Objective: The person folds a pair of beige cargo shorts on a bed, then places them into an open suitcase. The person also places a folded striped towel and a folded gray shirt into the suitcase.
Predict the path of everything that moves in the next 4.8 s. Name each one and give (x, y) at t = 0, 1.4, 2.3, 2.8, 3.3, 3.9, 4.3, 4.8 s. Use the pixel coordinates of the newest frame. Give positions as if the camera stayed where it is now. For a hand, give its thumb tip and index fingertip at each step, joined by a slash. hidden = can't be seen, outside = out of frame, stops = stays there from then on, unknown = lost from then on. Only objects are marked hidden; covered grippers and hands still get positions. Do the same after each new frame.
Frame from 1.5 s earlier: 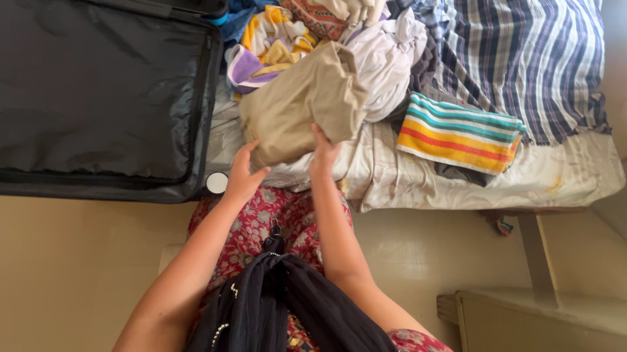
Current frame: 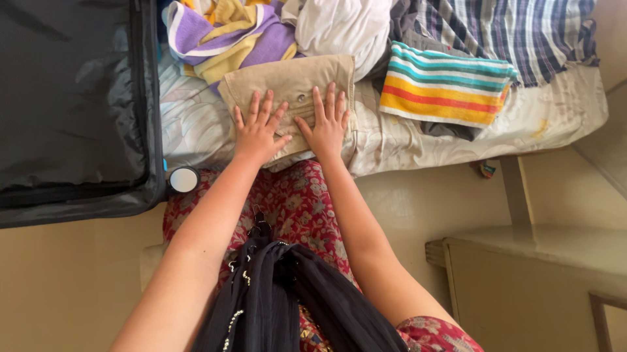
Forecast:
beige cargo shorts: (290, 103) (304, 103) (311, 119) (362, 132) (443, 100) (467, 73) (461, 76) (472, 60)
left hand: (292, 136)/(286, 101) (277, 135)/(240, 118) (278, 143)/(266, 130) (323, 149)/(309, 132) (403, 116)/(387, 96) (429, 80)/(418, 66) (428, 80)/(415, 69) (358, 121)/(362, 101)
right hand: (295, 117)/(316, 85) (348, 115)/(377, 106) (361, 136)/(362, 125) (398, 157)/(400, 144) (471, 137)/(480, 128) (492, 101)/(494, 99) (486, 103)/(490, 104) (444, 130)/(467, 111)

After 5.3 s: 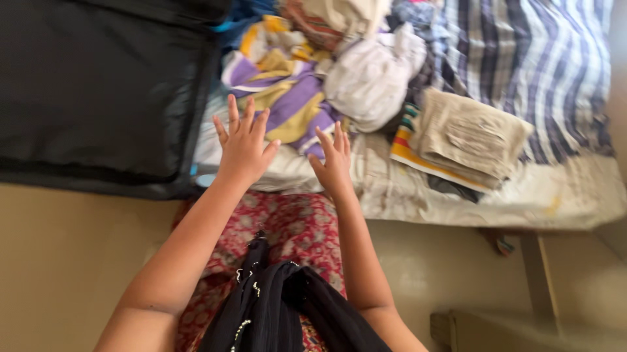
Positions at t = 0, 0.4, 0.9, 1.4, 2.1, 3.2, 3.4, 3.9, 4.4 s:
black suitcase divider flap: (88, 88) (88, 88) (88, 88) (88, 88) (75, 109) (75, 110) (74, 109) (68, 105) (79, 114)
left hand: (278, 145)/(267, 114) (243, 173)/(224, 129) (212, 179)/(186, 141) (210, 169)/(199, 156) (210, 165)/(203, 158) (209, 167)/(201, 161) (210, 168)/(202, 162) (207, 168)/(200, 167) (192, 171)/(184, 160)
right hand: (312, 158)/(318, 131) (260, 164)/(264, 133) (237, 166)/(233, 139) (223, 105)/(219, 91) (227, 48)/(226, 39) (232, 49)/(227, 43) (229, 48)/(229, 45) (213, 74)/(215, 75) (201, 166)/(200, 165)

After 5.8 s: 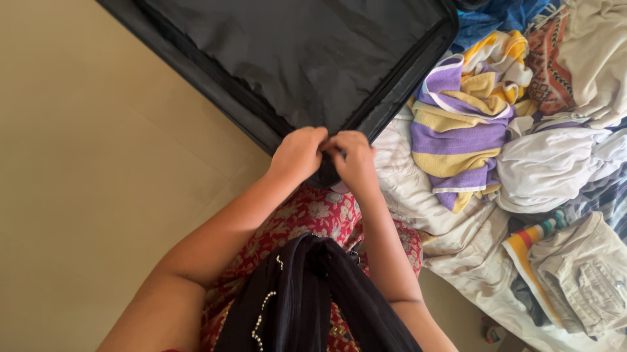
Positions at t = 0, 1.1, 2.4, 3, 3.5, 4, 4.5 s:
black suitcase divider flap: (299, 34) (305, 33) (324, 3) outside outside stops
left hand: (319, 146)/(320, 142) (273, 99)/(271, 98) (240, 48)/(236, 50) outside/(201, 1) outside outside outside
right hand: (331, 151)/(328, 143) (341, 121)/(339, 118) (278, 58)/(274, 53) (299, 39)/(297, 35) (247, 82)/(255, 23) (282, 60)/(282, 52) outside

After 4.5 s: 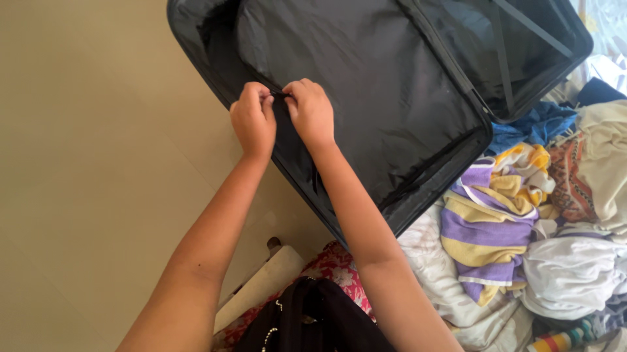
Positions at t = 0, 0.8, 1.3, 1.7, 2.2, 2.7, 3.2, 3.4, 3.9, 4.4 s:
black suitcase divider flap: (361, 93) (347, 107) (355, 98) (353, 93) (344, 106) (354, 104) (359, 102) (371, 99) (351, 94) (348, 88)
left hand: (270, 94)/(266, 92) (224, 43)/(220, 42) (231, 46)/(213, 38) (232, 51)/(220, 46) (204, 43)/(207, 53) (227, 69)/(228, 53) (252, 92)/(232, 41) (253, 72)/(238, 36) (232, 50)/(238, 44) (228, 55)/(231, 44)
right hand: (289, 98)/(288, 91) (282, 127)/(283, 118) (234, 49)/(235, 42) (238, 33)/(244, 33) outside (255, 23)/(253, 16) (254, 25)/(252, 7) (247, 24)/(256, 5) unknown

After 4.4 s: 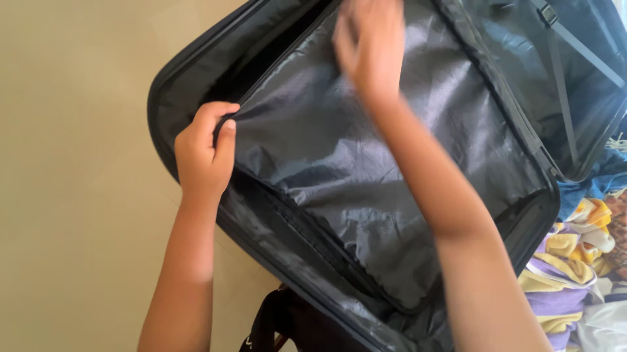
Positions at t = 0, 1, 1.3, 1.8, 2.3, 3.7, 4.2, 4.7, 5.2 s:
black suitcase divider flap: (382, 152) (417, 103) (463, 66) (455, 40) (439, 157) (439, 157) (439, 157) (439, 157) hidden
left hand: (230, 120)/(233, 106) outside outside (422, 45)/outside (400, 250)/(405, 212) outside outside outside outside/(490, 351)
right hand: (349, 30)/(353, 15) (443, 216)/(445, 201) (588, 106)/(581, 101) (542, 49)/(589, 23) (457, 287)/(469, 267) outside outside outside outside

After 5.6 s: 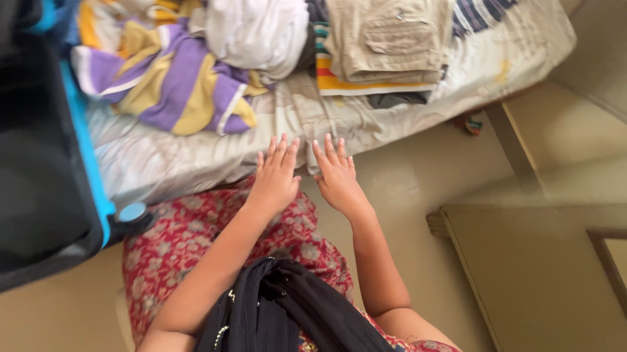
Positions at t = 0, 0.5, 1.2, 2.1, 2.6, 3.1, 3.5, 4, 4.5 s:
beige cargo shorts: (390, 35) (390, 35) (395, 47) (394, 58) (346, 102) (250, 132) (138, 170) (1, 154) (2, 143)
left hand: (300, 178)/(295, 140) (347, 93)/(335, 79) (366, 62)/(353, 62) (358, 55)/(361, 59) (290, 114)/(303, 103) (181, 167)/(195, 148) (53, 225)/(57, 200) outside outside
right hand: (317, 177)/(314, 143) (399, 114)/(412, 92) (431, 68)/(439, 65) (430, 80)/(440, 82) (395, 147)/(386, 134) (321, 164)/(312, 145) (237, 172)/(233, 160) (82, 148)/(85, 117) (77, 132)/(84, 95)

